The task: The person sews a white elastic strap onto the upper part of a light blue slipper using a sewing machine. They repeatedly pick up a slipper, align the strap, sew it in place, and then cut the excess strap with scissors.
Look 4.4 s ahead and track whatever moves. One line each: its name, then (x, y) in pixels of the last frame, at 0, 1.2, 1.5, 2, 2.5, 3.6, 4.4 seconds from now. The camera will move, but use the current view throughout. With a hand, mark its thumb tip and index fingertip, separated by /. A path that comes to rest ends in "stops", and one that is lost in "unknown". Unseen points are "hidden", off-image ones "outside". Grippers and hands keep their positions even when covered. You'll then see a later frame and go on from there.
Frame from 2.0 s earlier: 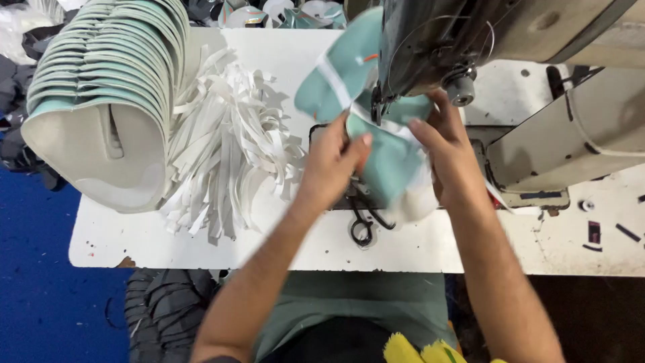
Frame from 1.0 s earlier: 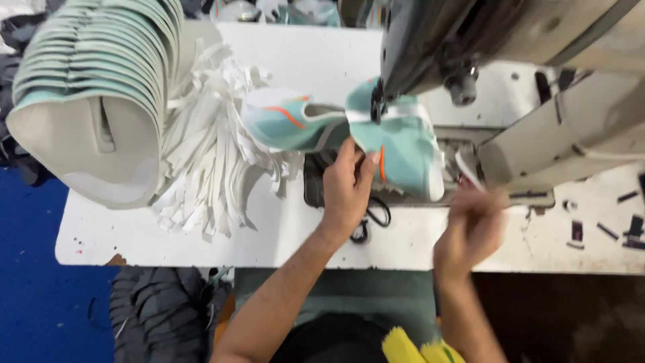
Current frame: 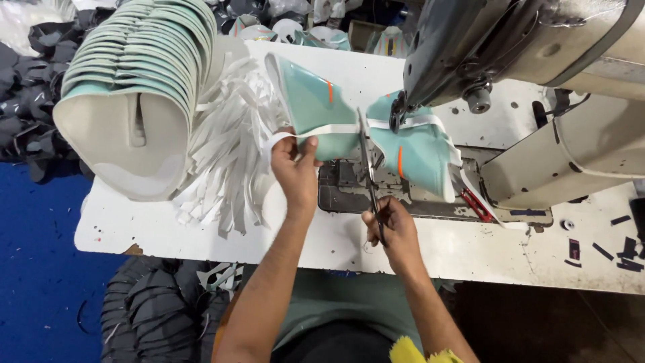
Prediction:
light blue slipper upper: (415, 147) (388, 108) (386, 102) (388, 114) stops
light blue slipper upper: (123, 141) (123, 141) (123, 141) (123, 141) (144, 150) (395, 277) (397, 291)
black-handled scissors: (371, 184) (362, 195) stops
white elastic strap: hidden hidden hidden hidden hidden (277, 200) (294, 275)
left hand: (313, 138)/(301, 131) (389, 136)/(390, 133) (386, 128)/(386, 127) (279, 148)/(259, 129) (157, 192)/(127, 199) (288, 198)/(283, 188) (328, 242)/(318, 243)
right hand: (365, 214)/(376, 216) (423, 162)/(406, 136) (583, 157)/(578, 153) (540, 204)/(544, 194) (436, 235)/(427, 227) (431, 276)/(435, 255) (413, 271)/(416, 262)

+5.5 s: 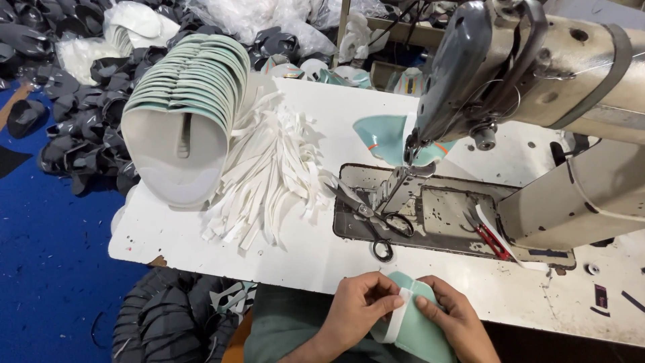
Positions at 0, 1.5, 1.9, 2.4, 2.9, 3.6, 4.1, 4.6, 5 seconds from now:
light blue slipper upper: (413, 321) (402, 320) (402, 317) (402, 319) (400, 319) (414, 275) (406, 225) (410, 210) (402, 200)
white elastic strap: (397, 315) (402, 318) (401, 317) (401, 317) (399, 317) (402, 277) (394, 211) (398, 199) (399, 193)
left hand: (401, 300)/(396, 298) (408, 288)/(397, 288) (407, 292)/(395, 290) (405, 291)/(394, 291) (405, 288)/(395, 288) (406, 244)/(395, 240) (398, 176)/(399, 175) (404, 165)/(402, 158) (404, 168)/(392, 152)
right hand: (417, 298)/(411, 290) (415, 293)/(416, 299) (412, 293)/(415, 302) (410, 294)/(411, 301) (409, 293)/(407, 297) (426, 263)/(431, 239) (422, 193)/(423, 179) (425, 174)/(426, 160) (422, 164)/(422, 154)

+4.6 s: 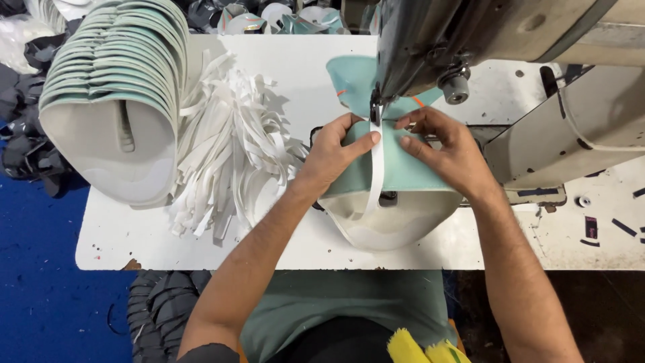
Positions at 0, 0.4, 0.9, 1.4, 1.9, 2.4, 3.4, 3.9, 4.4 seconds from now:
light blue slipper upper: (365, 83) (365, 83) (365, 83) (365, 83) (365, 83) (365, 83) (365, 83) (315, 119) (279, 115)
light blue slipper upper: (391, 179) (382, 168) (379, 161) (387, 161) (389, 153) (394, 149) (402, 161) (401, 147) (401, 147)
black-handled scissors: (343, 184) (343, 184) (343, 184) (343, 184) (343, 184) (343, 184) (352, 193) (356, 197) (358, 183)
white elastic strap: (377, 169) (378, 162) (382, 159) (389, 150) (378, 129) (375, 121) (382, 132) (384, 122) (384, 122)
left hand: (376, 136)/(375, 126) (377, 139)/(363, 120) (381, 136)/(369, 100) (379, 136)/(357, 105) (366, 153)/(360, 125) (377, 147)/(372, 147) (379, 165)/(366, 144) (313, 111)/(281, 92) (294, 145)/(283, 136)
right hand: (401, 143)/(402, 126) (397, 132)/(397, 118) (411, 125)/(407, 106) (413, 165)/(426, 130) (390, 131)/(415, 90) (401, 116)/(401, 95) (373, 230)/(373, 209) (375, 231)/(375, 216) (352, 221)/(367, 223)

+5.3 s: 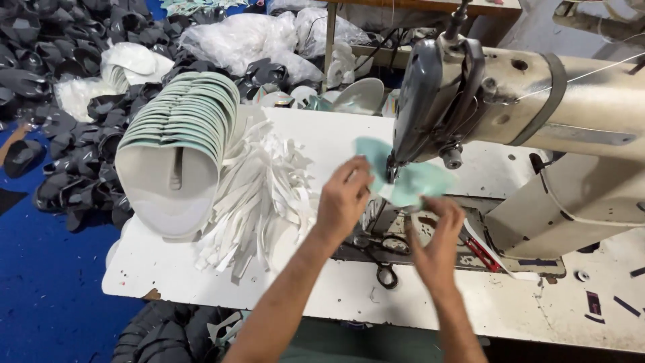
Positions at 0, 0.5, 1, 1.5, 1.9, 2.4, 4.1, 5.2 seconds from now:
light blue slipper upper: (403, 176) (390, 170) (390, 170) (390, 170) (390, 170) (393, 162) (375, 153) (375, 153)
light blue slipper upper: (168, 188) (168, 188) (168, 188) (168, 188) (168, 188) (168, 188) (168, 188) (153, 185)
white elastic strap: (383, 182) (395, 177) (395, 177) (395, 177) (395, 177) (395, 177) (385, 146) (385, 146)
left hand: (371, 185)/(373, 169) (373, 226)/(367, 212) (374, 275)/(369, 265) (375, 267)/(372, 269) (377, 266)/(373, 255) (387, 184)/(389, 178) (319, 173)/(312, 161) (146, 237)/(137, 211)
right hand: (405, 221)/(430, 198) (421, 261)/(418, 256) (430, 255)/(416, 258) (426, 252)/(416, 257) (421, 251)/(416, 248) (414, 188)/(415, 177) (554, 255)/(568, 248) (423, 284)/(413, 280)

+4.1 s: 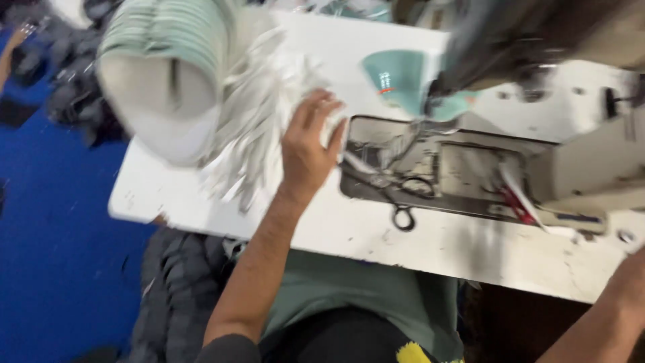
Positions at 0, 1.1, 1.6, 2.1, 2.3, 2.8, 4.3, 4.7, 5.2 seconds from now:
light blue slipper upper: (161, 105) (148, 123) (395, 259) (418, 285) (412, 281) (408, 274) (428, 275) (423, 266) (448, 199)
white elastic strap: hidden hidden hidden hidden hidden hidden (409, 275) (410, 273) (425, 181)
left hand: (339, 120)/(332, 104) (150, 178)/(140, 149) (328, 249)/(329, 225) (277, 171)/(270, 167) (280, 176)/(272, 176) (292, 182)/(290, 172) (418, 258)/(410, 258) (420, 252)/(409, 248) (430, 151)/(425, 155)
right hand: (609, 235)/(630, 229) (445, 252)/(433, 246) (468, 242)/(453, 221) (451, 269)/(448, 258) (445, 266)/(443, 256) (440, 259)/(438, 251) (423, 267)/(421, 262) (422, 259)/(422, 257) (454, 184)/(466, 158)

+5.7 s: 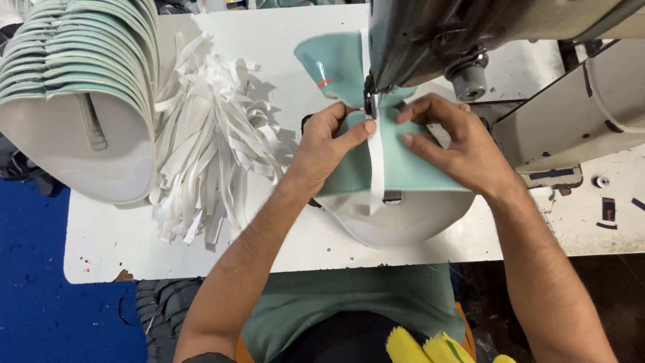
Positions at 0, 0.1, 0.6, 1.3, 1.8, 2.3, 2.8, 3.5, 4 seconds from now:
light blue slipper upper: (395, 175) (396, 169) (411, 167) (407, 163) (407, 158) (411, 157) (409, 157) (393, 136) (395, 137)
white elastic strap: (376, 161) (380, 156) (389, 155) (380, 162) (383, 154) (383, 150) (381, 145) (380, 109) (380, 103)
left hand: (370, 126)/(370, 119) (371, 124)/(371, 112) (373, 149)/(378, 124) (367, 152)/(377, 146) (371, 147)/(381, 136) (374, 145)/(382, 128) (360, 137)/(370, 122) (367, 109)/(372, 116) (366, 106)/(366, 110)
right hand: (404, 140)/(401, 122) (404, 133)/(402, 116) (406, 130)/(408, 112) (412, 121)/(409, 109) (411, 109)/(414, 96) (404, 174)/(420, 133) (393, 160)/(413, 122) (402, 109)/(404, 87) (401, 95)/(403, 71)

